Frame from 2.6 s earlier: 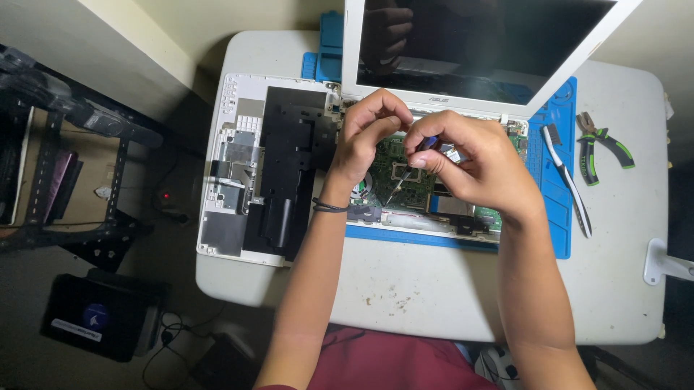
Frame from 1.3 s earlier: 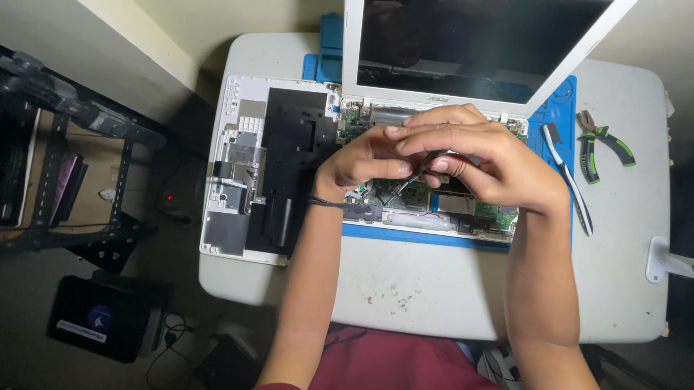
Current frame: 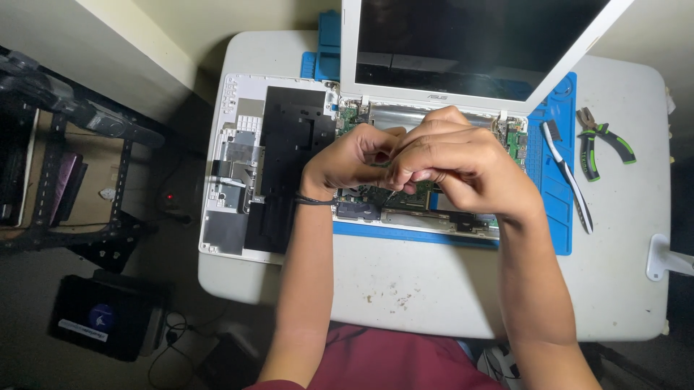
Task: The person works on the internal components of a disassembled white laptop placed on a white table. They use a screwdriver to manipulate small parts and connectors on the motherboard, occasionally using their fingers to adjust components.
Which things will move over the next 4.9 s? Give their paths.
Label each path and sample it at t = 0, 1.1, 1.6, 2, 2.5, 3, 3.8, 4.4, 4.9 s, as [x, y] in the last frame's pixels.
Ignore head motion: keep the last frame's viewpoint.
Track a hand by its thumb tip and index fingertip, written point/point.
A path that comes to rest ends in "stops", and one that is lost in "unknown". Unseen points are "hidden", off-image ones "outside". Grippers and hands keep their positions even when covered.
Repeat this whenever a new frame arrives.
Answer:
black precision screwdriver with blue cap: [398, 181] [390, 181] [394, 166] [401, 166] [400, 159] [400, 154] [403, 154] [437, 140] [406, 154]
left hand: [404, 188]/[412, 176] [406, 194]/[413, 178] [409, 181]/[395, 165] [412, 182]/[387, 164] [410, 176]/[398, 165] [402, 168]/[406, 166] [403, 164]/[404, 156] [394, 145]/[401, 146] [387, 137]/[400, 136]
right hand: [416, 157]/[401, 186] [414, 161]/[392, 184] [395, 152]/[385, 153] [398, 172]/[384, 145] [396, 152]/[386, 134] [400, 144]/[392, 111] [403, 143]/[392, 110] [455, 106]/[465, 77] [405, 135]/[406, 120]

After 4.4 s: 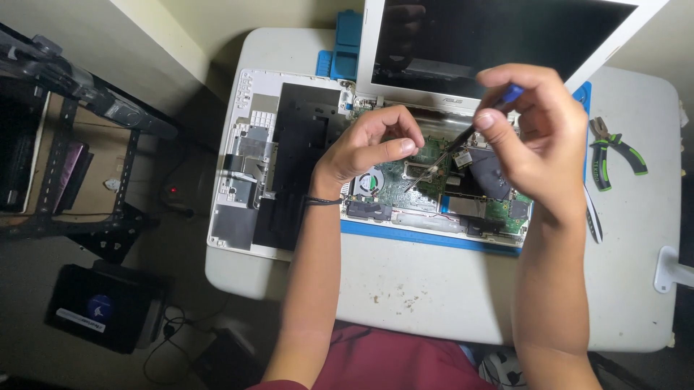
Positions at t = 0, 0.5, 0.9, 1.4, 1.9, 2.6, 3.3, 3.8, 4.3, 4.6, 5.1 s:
black precision screwdriver with blue cap: [458, 142] [425, 155] [429, 156] [425, 156] [495, 119] [499, 107] [478, 103] [425, 131] [430, 108] [432, 108] [423, 109]
left hand: [413, 146]/[419, 147] [406, 138]/[418, 137] [407, 138]/[418, 138] [409, 139]/[419, 138] [415, 153]/[430, 148] [431, 127]/[442, 108] [400, 104]/[422, 85] [372, 99]/[394, 83] [373, 97]/[397, 86] [375, 99]/[397, 87] [399, 105]/[416, 90]
right hand: [478, 109]/[489, 80] [426, 136]/[427, 121] [432, 136]/[434, 117] [425, 140]/[426, 126] [532, 84]/[553, 67] [541, 71]/[562, 59] [511, 77]/[529, 64] [444, 109]/[452, 97] [459, 94]/[463, 85] [460, 93]/[464, 84] [448, 97]/[438, 83]

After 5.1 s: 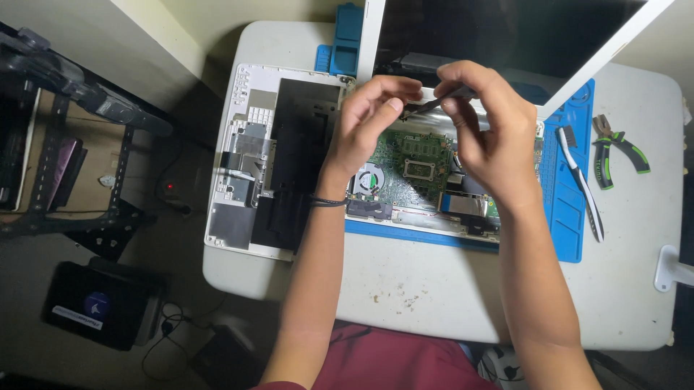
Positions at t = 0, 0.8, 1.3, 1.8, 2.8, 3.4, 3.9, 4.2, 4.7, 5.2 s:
black precision screwdriver with blue cap: [427, 106] [415, 82] [414, 77] [422, 75] [422, 76] [427, 79] [447, 79] [524, 72] [530, 69] [505, 76]
left hand: [402, 102]/[419, 86] [409, 90]/[404, 84] [403, 95]/[413, 79] [419, 92]/[414, 79] [417, 91]/[420, 75] [412, 90]/[424, 74] [391, 86]/[408, 74] [416, 112]/[426, 107] [419, 115]/[431, 104] [432, 101]/[432, 89]
right hand: [453, 94]/[444, 79] [404, 64]/[394, 37] [417, 61]/[402, 26] [430, 62]/[429, 8] [430, 52]/[424, 15] [442, 65]/[432, 15] [464, 49]/[467, 24] [585, 23]/[610, 8] [585, 20]/[613, 8] [548, 28]/[570, 15]

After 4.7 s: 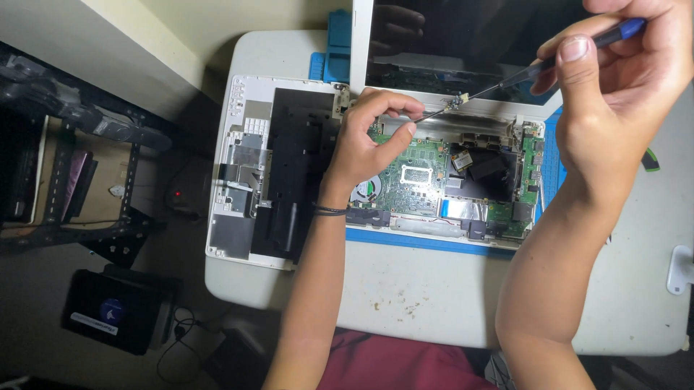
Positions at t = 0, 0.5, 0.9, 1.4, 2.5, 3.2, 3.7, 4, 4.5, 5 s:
black precision screwdriver with blue cap: [518, 78] [493, 85] [476, 88] [407, 89] [394, 93] [368, 80] [358, 78] [372, 79] [375, 78] [374, 73]
left hand: [410, 125]/[422, 114] [422, 111]/[421, 100] [421, 118]/[431, 100] [330, 97]/[360, 76] [378, 95]/[395, 80] [375, 79]/[364, 95] [362, 82]/[356, 94] [376, 81]/[362, 92] [379, 88]/[370, 88] [378, 80]/[376, 67]
right hand: [570, 29]/[600, 15] [533, 37]/[556, 23] [502, 47]/[524, 28] [424, 71]/[427, 62] [409, 87]/[399, 53] [380, 61]/[353, 24] [386, 79]/[336, 46] [354, 63]/[348, 30] [392, 70]/[367, 19] [381, 53]/[376, 20]

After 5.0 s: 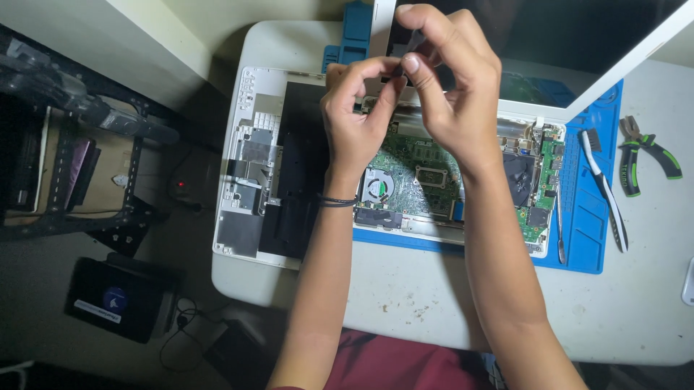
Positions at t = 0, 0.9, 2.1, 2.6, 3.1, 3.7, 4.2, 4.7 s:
black precision screwdriver with blue cap: [397, 71] [392, 63] [397, 66] [402, 69] [410, 64] [466, 84] [549, 86] [548, 85]
left hand: [399, 78]/[397, 65] [392, 84]/[387, 69] [393, 82]/[397, 63] [398, 80]/[403, 60] [403, 82]/[403, 76] [388, 94]/[408, 72] [436, 126]/[443, 117] [434, 123]/[438, 119]
right hand: [407, 51]/[404, 16] [386, 67]/[393, 14] [411, 54]/[397, 15] [408, 48]/[410, 8] [410, 61]/[411, 6] [497, 58]/[523, 21] [621, 56]/[658, 28] [620, 55]/[656, 27]

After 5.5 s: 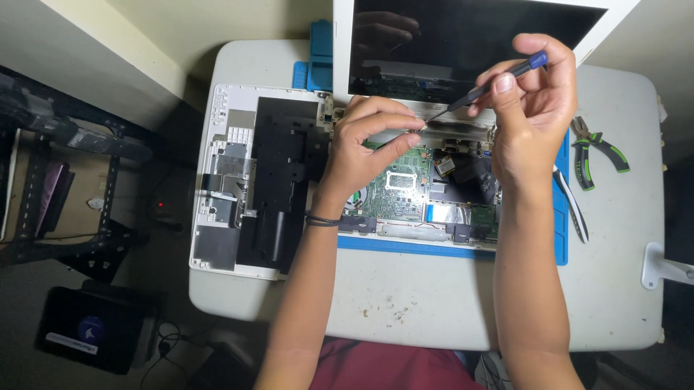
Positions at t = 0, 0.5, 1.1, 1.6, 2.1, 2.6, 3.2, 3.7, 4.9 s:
black precision screwdriver with blue cap: [466, 101] [421, 112] [400, 115] [392, 123] [381, 127] [364, 120] [356, 111] [356, 103] [348, 102]
left hand: [420, 137]/[420, 123] [325, 98]/[359, 87] [319, 98]/[359, 92] [310, 100]/[359, 93] [309, 100]/[361, 95] [354, 115]/[375, 120] [352, 114]/[368, 108] [357, 111]/[359, 115] [359, 103]/[340, 121]
right hand: [502, 73]/[522, 47] [450, 94]/[461, 69] [424, 107]/[431, 94] [419, 112]/[427, 98] [403, 120]/[405, 105] [375, 106]/[372, 84] [381, 110]/[349, 85] [387, 105]/[347, 84] [350, 87]/[333, 69]

